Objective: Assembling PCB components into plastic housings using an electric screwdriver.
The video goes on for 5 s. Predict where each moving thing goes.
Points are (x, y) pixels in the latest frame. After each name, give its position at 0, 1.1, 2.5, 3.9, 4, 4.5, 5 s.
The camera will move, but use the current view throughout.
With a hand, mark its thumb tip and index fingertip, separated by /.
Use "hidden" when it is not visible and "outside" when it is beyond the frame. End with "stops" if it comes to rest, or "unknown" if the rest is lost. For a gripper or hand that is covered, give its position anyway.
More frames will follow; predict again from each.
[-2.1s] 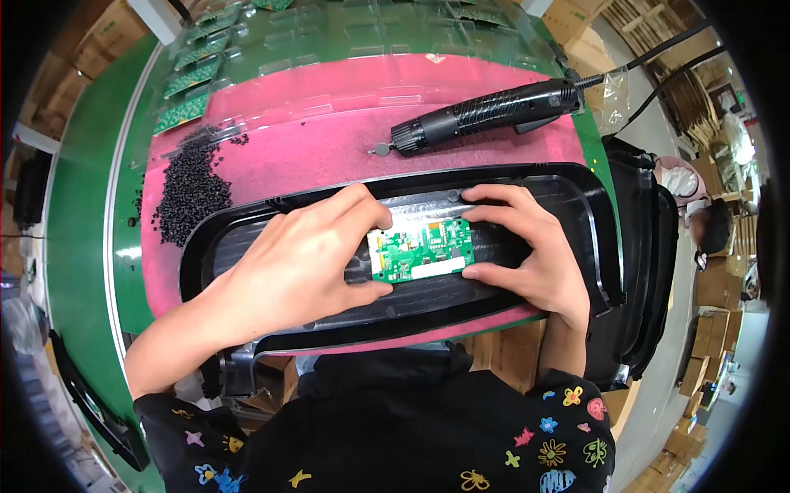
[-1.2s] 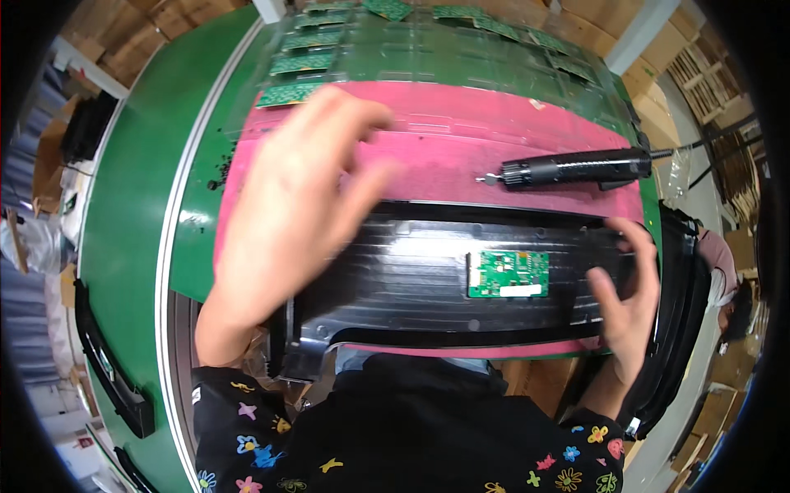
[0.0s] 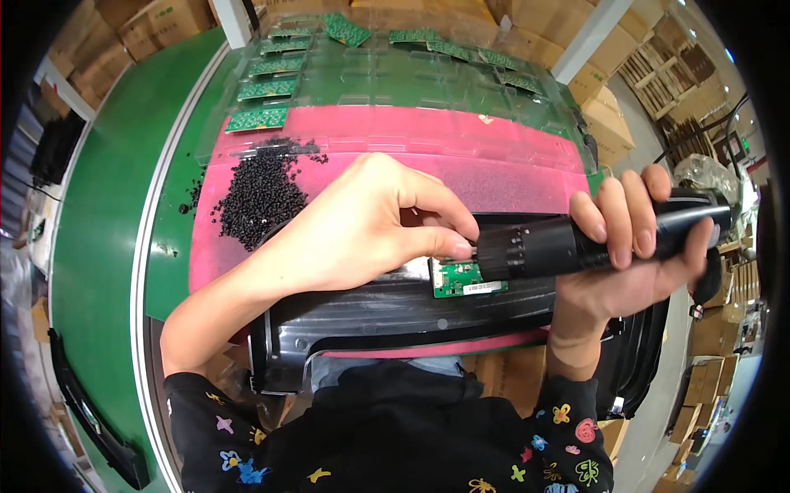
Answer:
black electric screwdriver: (599, 238) (611, 282) (613, 219) (618, 229) (612, 229) (619, 260) (612, 255)
left hand: (449, 242)/(459, 228) (462, 271)/(468, 251) (403, 293)/(436, 285) (415, 296)/(426, 292) (414, 298)/(426, 292) (415, 298)/(427, 291) (403, 294)/(419, 290)
right hand: (709, 224)/(668, 192) (696, 342)/(676, 272) (637, 215)/(587, 194) (653, 231)/(597, 204) (654, 232)/(597, 205) (641, 319)/(608, 255) (642, 313)/(609, 265)

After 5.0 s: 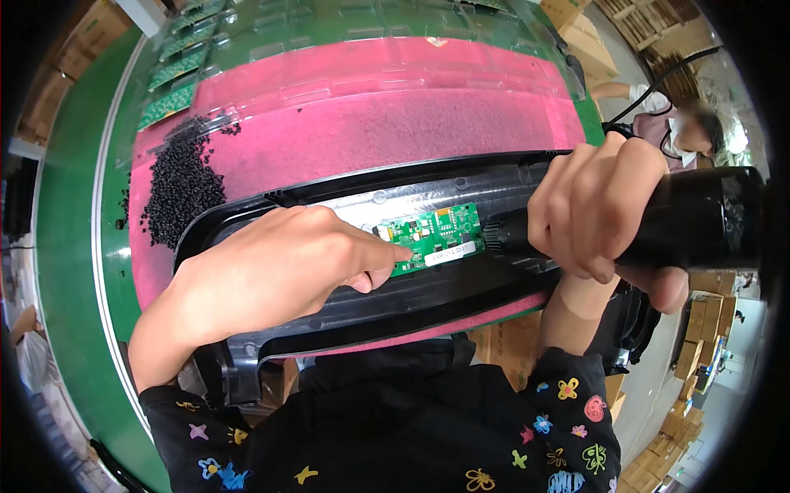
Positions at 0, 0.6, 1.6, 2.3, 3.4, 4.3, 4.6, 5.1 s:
black electric screwdriver: (630, 224) (631, 239) (614, 268) (625, 227) (621, 179) (590, 207) (588, 189) (574, 143)
left hand: (346, 275)/(365, 268) (342, 275)/(386, 263) (386, 267)/(396, 247) (381, 255)/(382, 240) (341, 248)/(337, 242) (369, 237)/(371, 211) (343, 243)/(349, 229) (329, 243)/(332, 228)
right hand: (671, 327)/(626, 241) (681, 333)/(639, 252) (710, 356)/(700, 282) (719, 299)/(674, 192) (691, 205)/(603, 138) (722, 324)/(627, 162) (677, 250)/(518, 136) (491, 187)/(428, 124)

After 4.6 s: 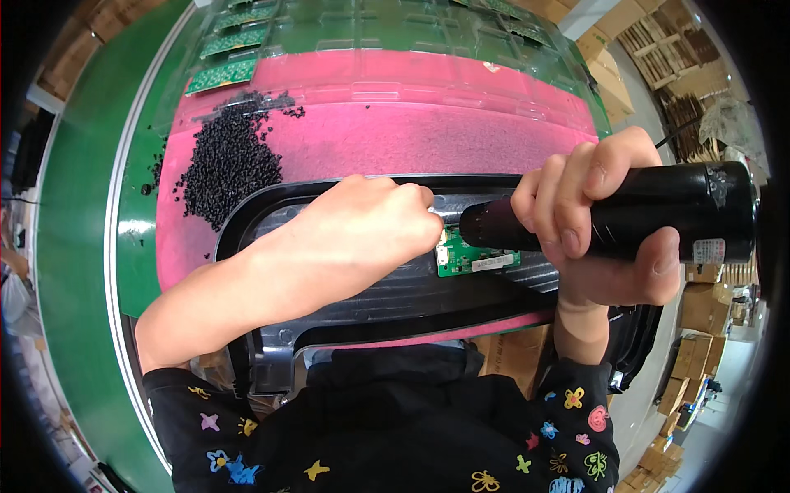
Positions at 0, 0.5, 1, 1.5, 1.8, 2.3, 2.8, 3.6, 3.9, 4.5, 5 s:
black electric screwdriver: (611, 214) (601, 176) (626, 248) (618, 255) (613, 270) (591, 196) (567, 135) stops
green circuit board: (478, 251) (478, 251) (478, 251) (478, 251) (478, 251) (478, 251) (468, 262) (54, 340) (57, 340) (67, 377) (67, 377)
black plastic housing: (430, 281) (430, 281) (430, 281) (430, 281) (430, 281) (430, 281) (467, 265) (60, 319) (58, 320) (68, 367) (68, 367)
black plastic housing: hidden hidden hidden hidden hidden (652, 313) (652, 313) (615, 275) (659, 280) (474, 264) (452, 265)
left hand: (400, 238)/(406, 226) (385, 237)/(388, 224) (446, 241)/(442, 224) (415, 267)/(443, 219) (414, 258)/(435, 220) (402, 180)/(403, 136) (258, 237)/(245, 229) (74, 376)/(72, 365) (65, 355)/(66, 332) (308, 292)/(293, 305) (244, 272)/(246, 301)
right hand: (690, 242)/(597, 167) (618, 195)/(536, 146) (734, 307)/(710, 231) (680, 323)/(608, 230) (640, 391)/(575, 259) (668, 156)/(607, 149) (721, 249)/(725, 213) (637, 267)/(635, 268) (688, 280)/(679, 274) (550, 346)/(543, 341) (558, 81)/(543, 52)

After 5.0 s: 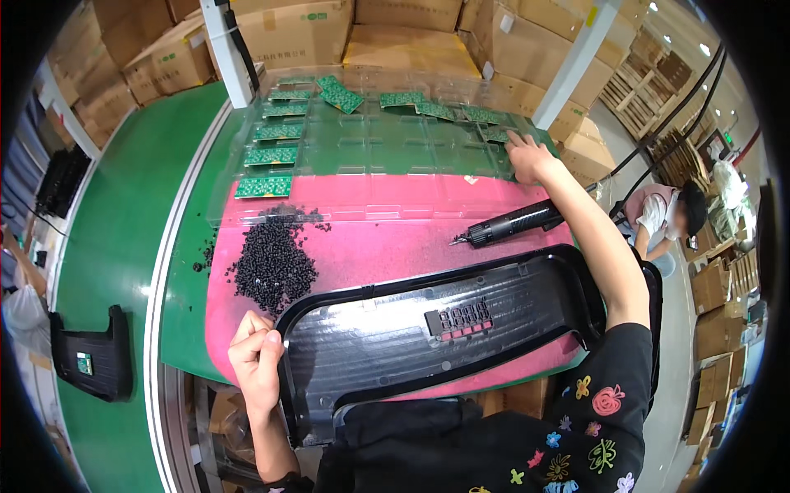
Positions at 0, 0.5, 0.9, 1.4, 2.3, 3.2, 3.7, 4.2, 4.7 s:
black electric screwdriver: (516, 222) (516, 222) (516, 222) (516, 222) (516, 222) (514, 174) (528, 239) (558, 297) (539, 320)
green circuit board: (501, 136) (445, 179) (445, 246) (460, 300) (452, 314) stops
left hand: (277, 329)/(275, 352) (312, 310)/(295, 284) (405, 259)/(423, 216) (427, 330)/(437, 278) (421, 345)/(425, 291) (417, 298)/(410, 265) (418, 293)/(420, 281) (428, 312)/(428, 304) (425, 330)/(427, 319)
right hand: (527, 170)/(513, 146) (521, 208)/(479, 172) (510, 264)/(496, 212) (499, 312)/(498, 267) (497, 321)/(487, 270) (529, 145)/(514, 148) (570, 210)/(529, 180) (641, 295)/(617, 255) (608, 346)/(591, 286)

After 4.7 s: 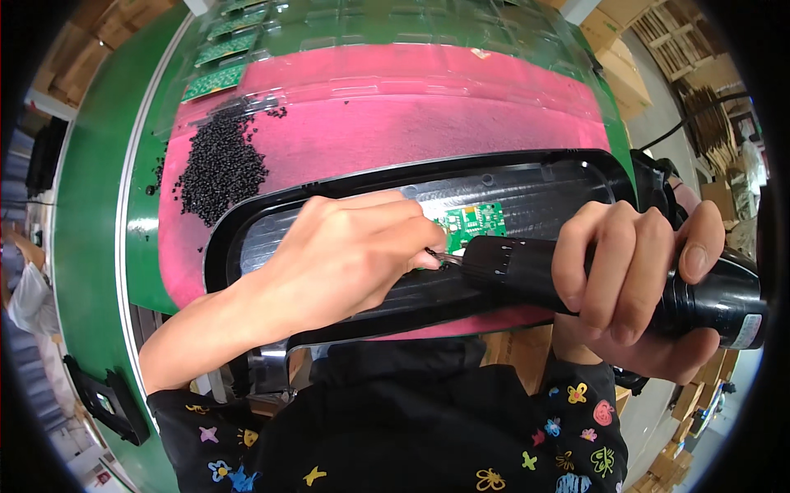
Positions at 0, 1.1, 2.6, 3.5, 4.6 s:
black electric screwdriver: (611, 286) (637, 162) (599, 287) (527, 305) (581, 286)
left hand: (426, 261)/(428, 246) (412, 280)/(411, 270) (428, 259)/(426, 228) (405, 201)/(400, 189) (432, 252)/(440, 241)
right hand: (702, 367)/(707, 257) (631, 141)/(594, 133) (693, 354)/(696, 236) (547, 389)/(547, 249) (723, 326)/(700, 237)

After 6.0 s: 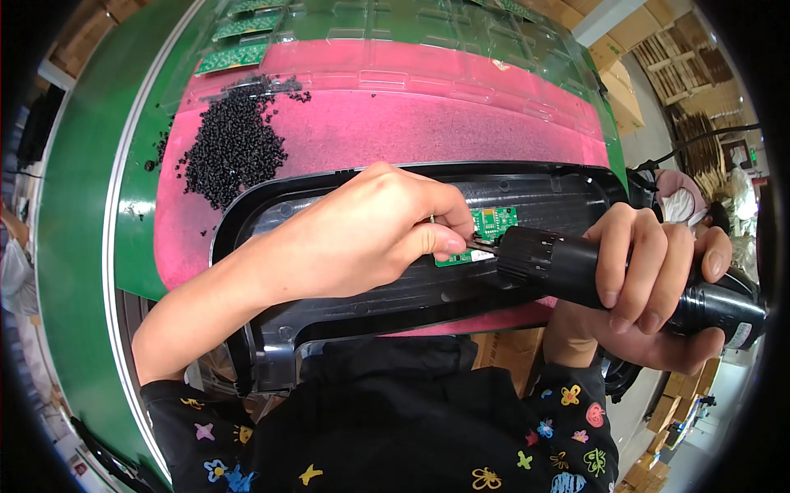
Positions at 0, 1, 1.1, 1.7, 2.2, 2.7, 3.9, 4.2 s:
black electric screwdriver: (623, 281) (572, 151) (576, 148) (634, 234) (676, 255) (663, 222) (657, 219) (636, 258)
left hand: (454, 239)/(457, 230) (408, 200)/(428, 172) (408, 198)/(427, 172) (452, 232)/(463, 191) (463, 301)/(497, 157) (381, 194)/(434, 178) (404, 206)/(455, 193) (446, 252)/(470, 226)
right hand: (708, 361)/(717, 266) (562, 161)/(510, 113) (562, 146)/(509, 106) (733, 248)/(696, 159) (739, 310)/(720, 207) (685, 232)/(647, 168) (691, 231)/(642, 159) (714, 294)/(699, 211)

